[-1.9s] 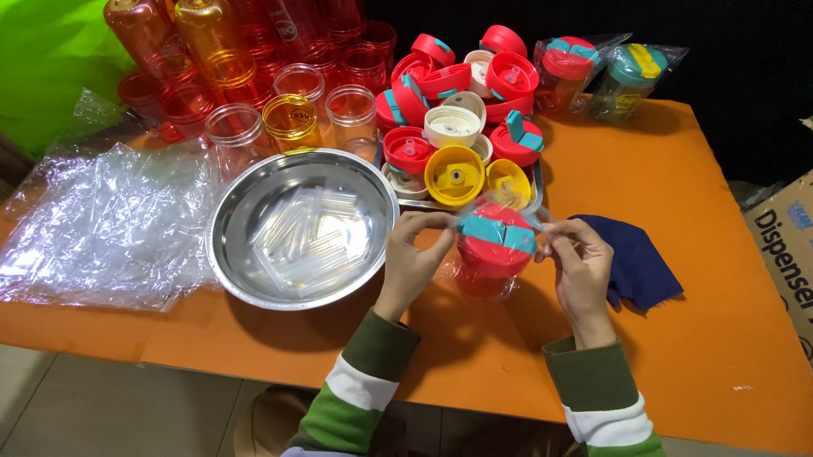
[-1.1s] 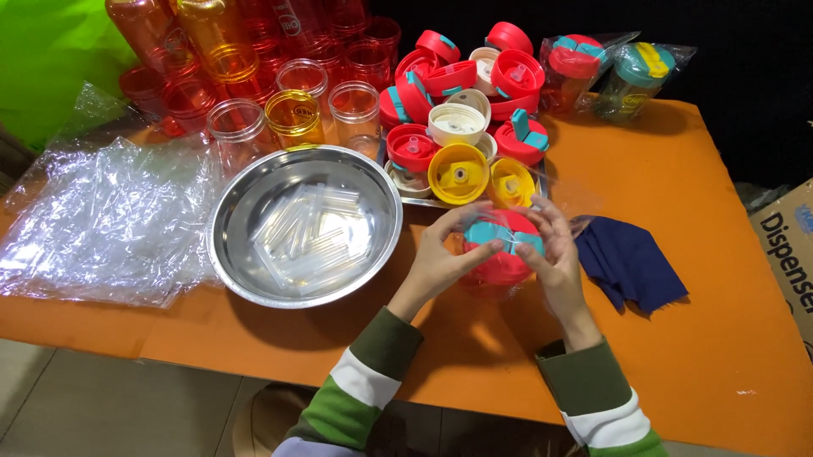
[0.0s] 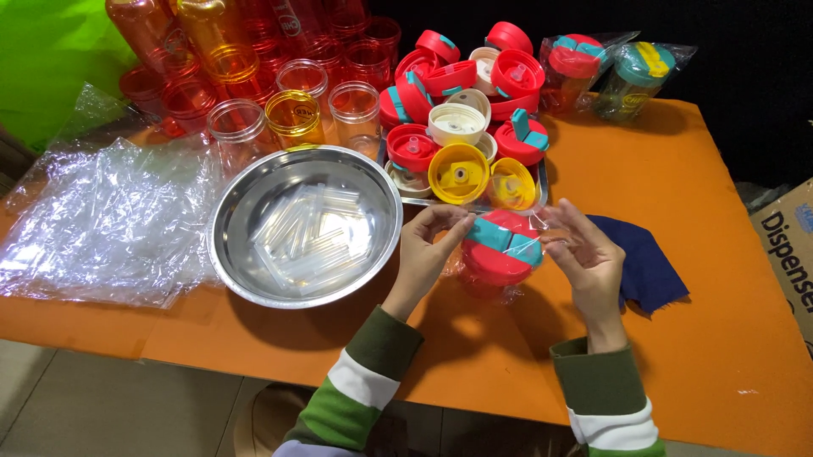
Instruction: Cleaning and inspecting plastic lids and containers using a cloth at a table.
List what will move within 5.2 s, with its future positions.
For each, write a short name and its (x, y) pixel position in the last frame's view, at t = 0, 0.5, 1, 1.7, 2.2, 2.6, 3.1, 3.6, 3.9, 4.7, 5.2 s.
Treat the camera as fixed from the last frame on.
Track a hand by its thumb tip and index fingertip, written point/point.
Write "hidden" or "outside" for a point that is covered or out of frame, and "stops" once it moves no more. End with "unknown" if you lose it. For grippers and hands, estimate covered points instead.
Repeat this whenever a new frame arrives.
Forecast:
left hand: (472, 222)/(469, 210) (470, 220)/(472, 207) (458, 228)/(463, 215) (440, 232)/(454, 226) (440, 238)/(454, 239) (438, 240)/(451, 246) (452, 237)/(455, 243) (457, 263)/(447, 232) (446, 271)/(432, 238) (447, 273)/(448, 271) (447, 278)/(445, 278)
right hand: (540, 245)/(557, 203) (566, 228)/(557, 214) (568, 232)/(569, 217) (567, 244)/(567, 252) (568, 251)/(568, 258) (568, 257)/(562, 256) (592, 251)/(562, 259) (565, 278)/(570, 226) (559, 287)/(562, 223) (548, 284)/(546, 277) (552, 281)/(553, 280)

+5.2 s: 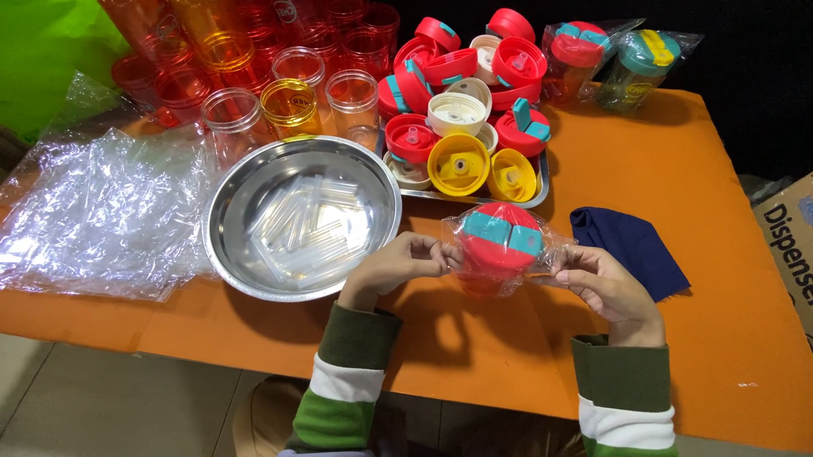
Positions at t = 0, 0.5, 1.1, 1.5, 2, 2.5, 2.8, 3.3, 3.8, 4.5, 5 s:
left hand: (447, 271)/(445, 272) (447, 261)/(447, 262) (456, 231)/(457, 228) (459, 235)/(458, 230) (457, 236)/(455, 232) (459, 231)/(461, 218) (459, 229)/(459, 225) (454, 234)/(454, 227) (439, 222)/(455, 205) (479, 263)/(485, 235) (471, 258)/(476, 229)
right hand: (553, 274)/(554, 273) (546, 260)/(541, 259) (549, 238)/(545, 239) (540, 233)/(538, 235) (540, 236)/(540, 231) (540, 241)/(541, 231) (539, 238)/(541, 228) (540, 224)/(524, 226) (565, 226)/(548, 222) (528, 268)/(521, 236) (540, 272)/(527, 230)

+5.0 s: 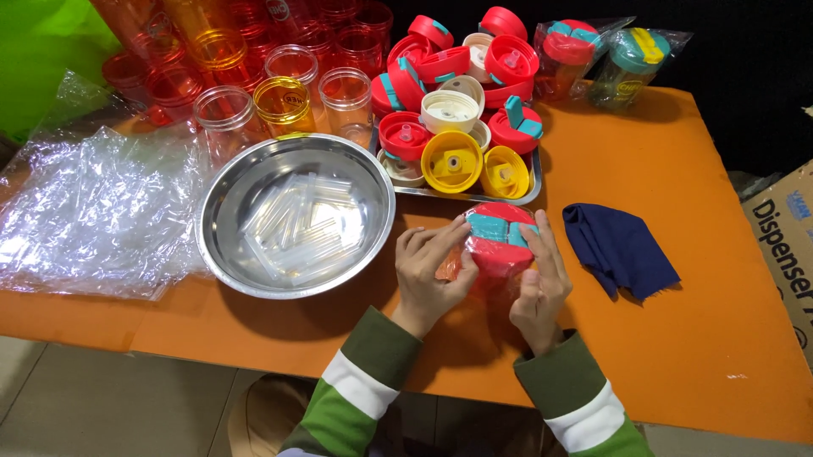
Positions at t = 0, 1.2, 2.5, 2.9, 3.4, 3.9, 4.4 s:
red lidded tumbler in clear plastic bag: (495, 246) (491, 243) (494, 249) (493, 245) (493, 250) (485, 232) (463, 220)
left hand: (464, 255)/(469, 226) (496, 272)/(470, 198) (494, 277)/(472, 210) (490, 273)/(460, 207) (508, 301)/(477, 216) (491, 277)/(464, 218) (478, 254)/(450, 226)
right hand: (532, 268)/(519, 226) (503, 262)/(517, 221) (519, 272)/(516, 229) (511, 263)/(528, 216) (523, 268)/(528, 213) (527, 248)/(503, 210) (482, 273)/(489, 234)

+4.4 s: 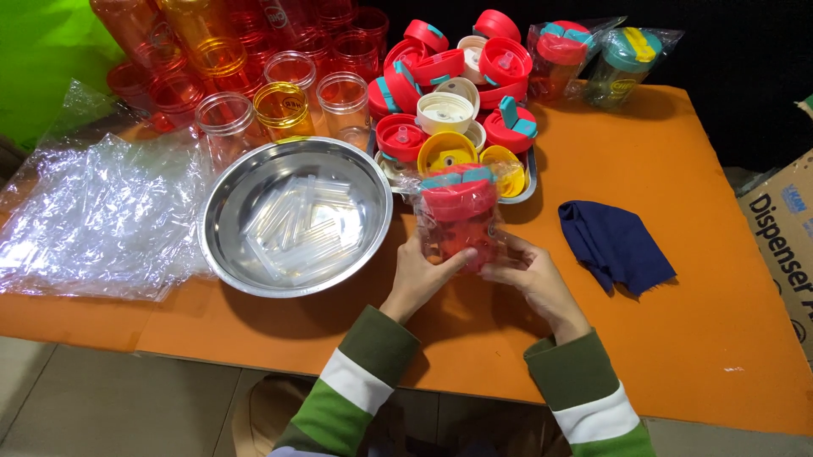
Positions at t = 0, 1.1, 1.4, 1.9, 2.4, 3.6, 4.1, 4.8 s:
red lidded tumbler in clear plastic bag: (459, 218) (483, 234) (498, 244) (547, 173) (574, 97) (621, 86) (635, 86) (629, 68)
left hand: (474, 252)/(447, 224) (496, 281)/(459, 224) (501, 281)/(478, 222) (524, 226)/(504, 159) (536, 149)/(526, 137) (506, 145)/(488, 112) (504, 146)/(486, 115) (492, 139)/(481, 96)
right hand: (479, 270)/(485, 232) (472, 282)/(486, 244) (473, 285)/(499, 238) (522, 227)/(559, 179) (539, 136)/(589, 95) (593, 105)/(638, 91) (613, 107)/(653, 90) (543, 121)/(564, 102)

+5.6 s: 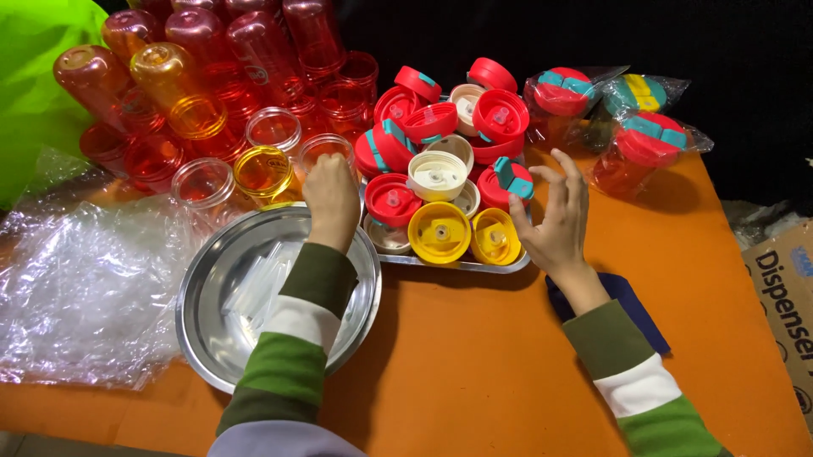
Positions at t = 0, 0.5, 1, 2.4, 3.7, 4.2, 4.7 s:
clear plastic cup: (327, 163) (394, 153) (509, 257) (489, 294) (483, 295) (462, 268) (474, 287)
navy blue cloth: (625, 305) (625, 305) (625, 305) (585, 263) (531, 295) (516, 298) (505, 294)
left hand: (335, 178)/(340, 175) (391, 174)/(399, 169) (489, 266)/(484, 251) (461, 276)/(468, 248) (473, 300)/(460, 253) (451, 276)/(453, 248) (471, 283)/(470, 257)
right hand: (512, 197)/(533, 172) (497, 220)/(524, 183) (490, 301)/(514, 234) (593, 261)/(606, 239) (520, 321)/(500, 273) (472, 328)/(457, 297) (498, 316)/(493, 278)

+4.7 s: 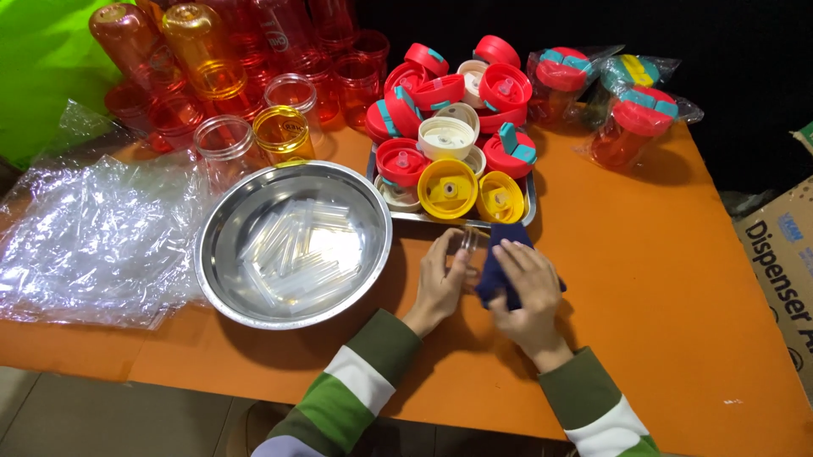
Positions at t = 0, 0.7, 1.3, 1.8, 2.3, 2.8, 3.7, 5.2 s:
clear plastic cup: (475, 258) (479, 263) (481, 267) (457, 251) (491, 266) (479, 266) (486, 280) (475, 260)
navy blue cloth: (507, 258) (511, 274) (499, 262) (500, 253) (526, 274) (523, 258) (510, 264) (524, 258)
left hand: (472, 254)/(470, 233) (465, 256)/(462, 232) (478, 271)/(465, 234) (441, 236)/(458, 231) (462, 245)/(475, 245) (479, 280)/(467, 231) (491, 310)/(484, 243) (454, 247)/(476, 245)
right hand: (499, 289)/(494, 249) (514, 283)/(511, 247) (508, 248)/(509, 282) (470, 286)/(472, 250) (527, 293)/(532, 245) (509, 279)/(499, 240) (522, 260)/(503, 265) (494, 292)/(488, 262)

